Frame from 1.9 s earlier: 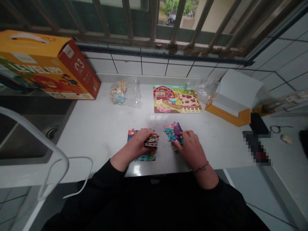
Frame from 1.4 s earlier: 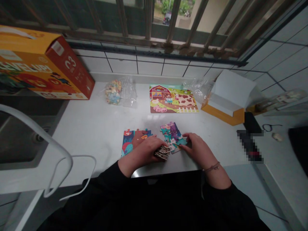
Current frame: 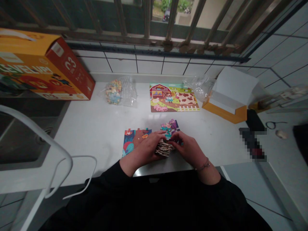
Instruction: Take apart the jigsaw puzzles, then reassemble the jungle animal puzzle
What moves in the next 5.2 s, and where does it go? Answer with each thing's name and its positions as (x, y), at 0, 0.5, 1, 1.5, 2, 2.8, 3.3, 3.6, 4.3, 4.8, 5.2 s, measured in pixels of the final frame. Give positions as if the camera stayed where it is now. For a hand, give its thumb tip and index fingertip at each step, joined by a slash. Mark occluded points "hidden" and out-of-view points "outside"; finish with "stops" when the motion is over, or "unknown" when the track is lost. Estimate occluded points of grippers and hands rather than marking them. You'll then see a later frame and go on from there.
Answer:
purple and teal jigsaw section: (171, 130) (169, 131) (168, 131) (169, 134) (171, 139) (173, 143) (175, 145) (177, 141) (181, 144) (176, 142) (175, 141)
left hand: (164, 156)/(167, 140) (164, 154)/(165, 143) (164, 155)/(166, 144) (165, 154)/(165, 143) (163, 153)/(166, 142) (163, 150)/(162, 133) (163, 149)/(163, 138) (163, 151)/(165, 140) stops
right hand: (171, 142)/(171, 141) (169, 126)/(175, 122) (166, 130)/(165, 124) (166, 133)/(164, 127) (166, 135)/(169, 131) (170, 137)/(168, 136) (170, 139)/(166, 138) (175, 141)/(180, 132) (191, 133)/(191, 129) (173, 146)/(177, 139) (173, 145)/(176, 135)

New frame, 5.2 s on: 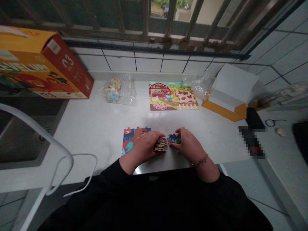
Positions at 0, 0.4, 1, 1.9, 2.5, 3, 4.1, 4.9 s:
purple and teal jigsaw section: (175, 139) (177, 140) (184, 146) (182, 144) (180, 143) (170, 135) hidden hidden
left hand: (162, 149)/(164, 139) (162, 149)/(164, 139) (162, 149)/(164, 139) (162, 150)/(164, 139) (163, 155)/(166, 142) (163, 154)/(165, 142) (161, 152)/(166, 137) (155, 150)/(157, 128)
right hand: (172, 144)/(175, 134) (173, 135)/(176, 134) (184, 151)/(187, 140) (178, 150)/(180, 140) (177, 149)/(178, 139) (170, 138)/(167, 136) (171, 141)/(168, 141) (161, 152)/(160, 136)

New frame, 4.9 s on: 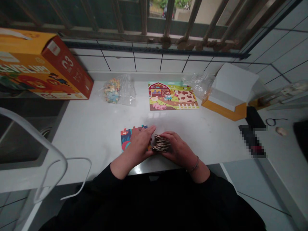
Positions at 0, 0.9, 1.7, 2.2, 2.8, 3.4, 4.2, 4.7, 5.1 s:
thick stack of jigsaw pieces: (161, 144) (182, 140) stops
blue and brown animal jigsaw section: (132, 138) (139, 144) (149, 146) (151, 146) (151, 146) (152, 148) (151, 146) (155, 144) (155, 144)
small bunch of blue and red jigsaw pieces: hidden hidden (141, 137) (144, 134) (134, 142) (134, 141) (134, 137) (134, 135) (141, 145)
left hand: (155, 150)/(157, 128) (134, 143)/(128, 134) (143, 144)/(139, 133) (145, 137)/(146, 137) (136, 146)/(133, 140) (137, 147)/(133, 141) (140, 140)/(138, 138) (141, 134)/(135, 137) (144, 149)/(139, 146)
right hand: (161, 151)/(160, 136) (176, 145)/(182, 131) stops

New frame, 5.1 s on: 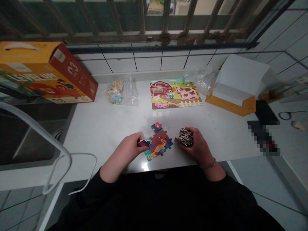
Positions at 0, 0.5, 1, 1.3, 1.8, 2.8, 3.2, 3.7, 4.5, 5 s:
blue and brown animal jigsaw section: (158, 142) (158, 142) (159, 142) (159, 142) (160, 143) (158, 136) (162, 136) stops
small bunch of blue and red jigsaw pieces: (144, 143) (145, 143) (146, 143) (146, 142) (154, 138) (143, 132) (135, 128) (132, 130) (136, 131) (137, 129)
left hand: (147, 147)/(142, 144) (146, 149)/(142, 144) (145, 150)/(144, 142) (148, 148)/(144, 143) (156, 145)/(157, 134) (149, 133)/(148, 132) (140, 130)/(137, 130) (141, 128)/(138, 130) (145, 127)/(142, 131) (142, 126)/(139, 130)

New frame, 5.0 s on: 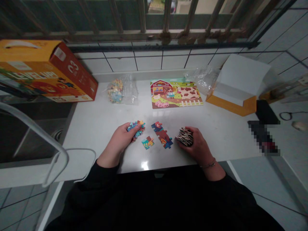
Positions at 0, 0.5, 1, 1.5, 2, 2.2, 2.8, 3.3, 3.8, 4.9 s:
thick stack of jigsaw pieces: (185, 137) (186, 136) (185, 137) (185, 137) (185, 137) (186, 137) (185, 136) (185, 136) (185, 137) (160, 154)
small bunch of blue and red jigsaw pieces: (137, 128) (139, 124) (140, 124) (141, 125) (147, 139) (149, 139) (150, 141) (150, 143) (152, 140) (152, 143)
left hand: (142, 125)/(138, 129) (145, 126)/(138, 124) (144, 127)/(138, 123) (145, 130)/(140, 124) (150, 147)/(145, 138) (150, 148)/(147, 136) (151, 148)/(148, 136) (152, 149)/(149, 140) (154, 144)/(155, 138) (148, 142)/(151, 140)
right hand: (178, 141)/(185, 128) (179, 141)/(185, 128) (178, 141)/(185, 128) (178, 141)/(185, 128) (178, 141)/(184, 128) (179, 141)/(185, 128) (179, 141)/(185, 128) (178, 141)/(184, 128) (179, 141)/(185, 128) (157, 162)/(154, 146)

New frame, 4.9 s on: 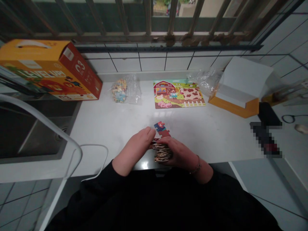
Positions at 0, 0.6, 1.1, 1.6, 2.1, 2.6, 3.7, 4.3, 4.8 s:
thick stack of jigsaw pieces: (162, 153) (159, 148) (155, 145) (154, 147) (155, 149) (190, 137) (189, 139) stops
blue and brown animal jigsaw section: (163, 131) (163, 131) (163, 131) (163, 131) (163, 131) (164, 134) (153, 120) (167, 119) (154, 123)
small bunch of blue and red jigsaw pieces: (154, 142) (148, 138) hidden hidden hidden hidden hidden hidden hidden
left hand: (151, 141)/(153, 139) (144, 142)/(151, 137) (151, 143)/(153, 128) (146, 134)/(155, 126) (149, 136)/(156, 128) (165, 135)/(158, 125) (150, 120)/(145, 121) (166, 119)/(164, 120) (152, 121)/(151, 122)
right hand: (160, 161)/(157, 144) (156, 156)/(155, 136) (150, 155)/(153, 133) (148, 156)/(150, 134) (151, 156)/(149, 137) (179, 143)/(191, 126) (179, 145)/(189, 128) stops

